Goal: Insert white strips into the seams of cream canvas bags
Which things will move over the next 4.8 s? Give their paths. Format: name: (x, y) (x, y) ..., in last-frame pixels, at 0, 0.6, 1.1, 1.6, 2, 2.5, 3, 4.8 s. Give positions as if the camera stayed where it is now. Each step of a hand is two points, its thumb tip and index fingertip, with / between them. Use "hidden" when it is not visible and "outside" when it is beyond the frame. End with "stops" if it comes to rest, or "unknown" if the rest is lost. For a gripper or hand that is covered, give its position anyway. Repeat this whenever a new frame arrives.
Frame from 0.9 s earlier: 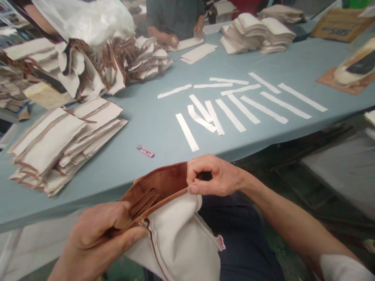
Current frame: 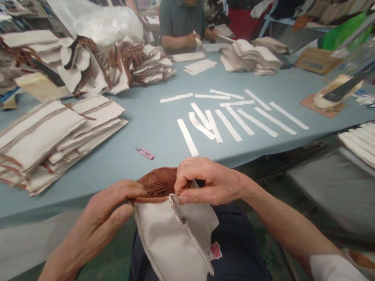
cream canvas bag with brown lining: (175, 226) (182, 224) (189, 220) (185, 222) (183, 223) (183, 227) (182, 228) (176, 234)
left hand: (140, 206)/(149, 201) (175, 190)/(169, 205) (178, 188)/(172, 203) (173, 188)/(170, 200) (170, 189)/(165, 206) (168, 191)/(157, 210) (161, 193)/(165, 206) (148, 196)/(144, 213)
right hand: (173, 206)/(182, 203) (171, 196)/(178, 192) (177, 194)/(188, 191) (175, 190)/(182, 190) (171, 191)/(178, 193) (174, 192)/(180, 194) (171, 196)/(175, 195) (167, 201)/(173, 196)

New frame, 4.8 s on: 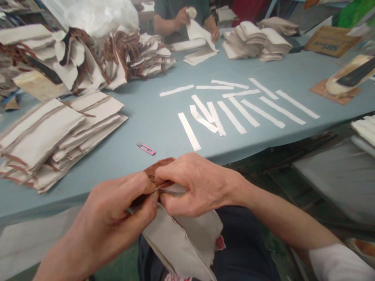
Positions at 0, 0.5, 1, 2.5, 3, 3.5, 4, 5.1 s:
cream canvas bag with brown lining: (179, 230) (172, 225) (171, 219) (190, 207) (179, 211) (157, 218) (156, 219) (169, 188)
right hand: (169, 197)/(175, 192) (168, 210)/(176, 204) (170, 199)/(176, 200) (180, 187)/(189, 186) (170, 183)/(191, 181) (168, 173)/(184, 178) (151, 165)/(173, 164) (166, 152)/(174, 152)

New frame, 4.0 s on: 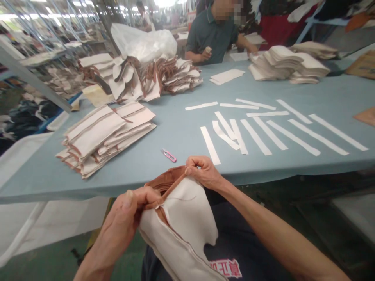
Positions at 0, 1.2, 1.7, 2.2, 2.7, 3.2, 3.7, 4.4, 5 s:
cream canvas bag with brown lining: (179, 220) (187, 196) (189, 192) (192, 187) (196, 202) (191, 212) (193, 211) (185, 217) (175, 214)
white strip: (210, 145) (210, 145) (209, 148) (193, 147) (197, 177) (208, 190) (198, 188) (187, 185) (189, 188)
right hand: (180, 170)/(195, 173) (188, 160)/(194, 162) (201, 133)/(206, 130) (192, 147)/(195, 149) (205, 173)/(206, 180) (203, 176)/(203, 191) (191, 187)/(192, 177) (184, 177)/(187, 190) (189, 178)/(193, 194)

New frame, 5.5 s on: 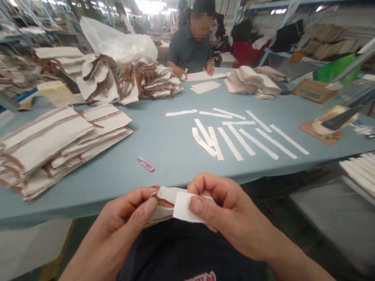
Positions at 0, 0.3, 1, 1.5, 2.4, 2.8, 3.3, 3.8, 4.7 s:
cream canvas bag with brown lining: (164, 207) (165, 224) (160, 215) (159, 213) (164, 214) (161, 214) (160, 212) (162, 210) (181, 253)
white strip: (186, 208) (173, 212) (170, 197) (169, 199) (170, 200) (169, 199) (168, 201) (166, 211) (167, 245)
left hand: (164, 202)/(171, 205) (162, 212)/(169, 207) (161, 202)/(166, 195) (162, 200)/(166, 194) (161, 200)/(166, 200) (162, 200)/(166, 199) (158, 202)/(159, 198) (156, 205)/(162, 204) (160, 217)/(163, 221)
right hand: (172, 210)/(190, 211) (162, 210)/(175, 216) (162, 192)/(171, 203) (160, 195)/(170, 200) (159, 196)/(170, 200) (157, 199)/(168, 201) (156, 200)/(166, 204) (153, 199)/(168, 202) (157, 224)/(153, 196)

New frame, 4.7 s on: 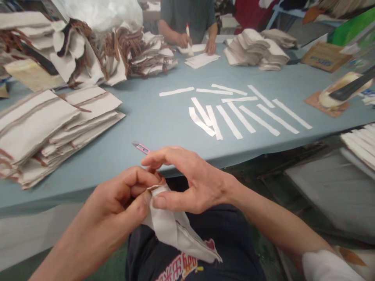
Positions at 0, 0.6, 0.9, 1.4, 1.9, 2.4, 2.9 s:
cream canvas bag with brown lining: (179, 226) (172, 211) (170, 213) (168, 218) (170, 208) (173, 209) (172, 205)
left hand: (155, 195)/(159, 199) (158, 181)/(153, 196) (149, 194)/(146, 217) (150, 196)/(158, 197) unknown
right hand: (151, 201)/(147, 176) (153, 204)/(176, 192) (161, 198)/(174, 195) (164, 201)/(172, 195) (162, 203)/(171, 199) (167, 201)/(174, 200) (164, 209)/(172, 209)

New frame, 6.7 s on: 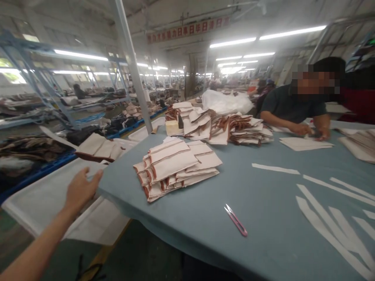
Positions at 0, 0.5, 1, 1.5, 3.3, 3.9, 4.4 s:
cream canvas bag with brown trim: (171, 158) (172, 157) (183, 162) (186, 169) (237, 243) (280, 270) hidden
left hand: (107, 169)/(102, 167) (158, 161)/(156, 162) (170, 155)/(170, 153) (187, 200)/(189, 192) unknown

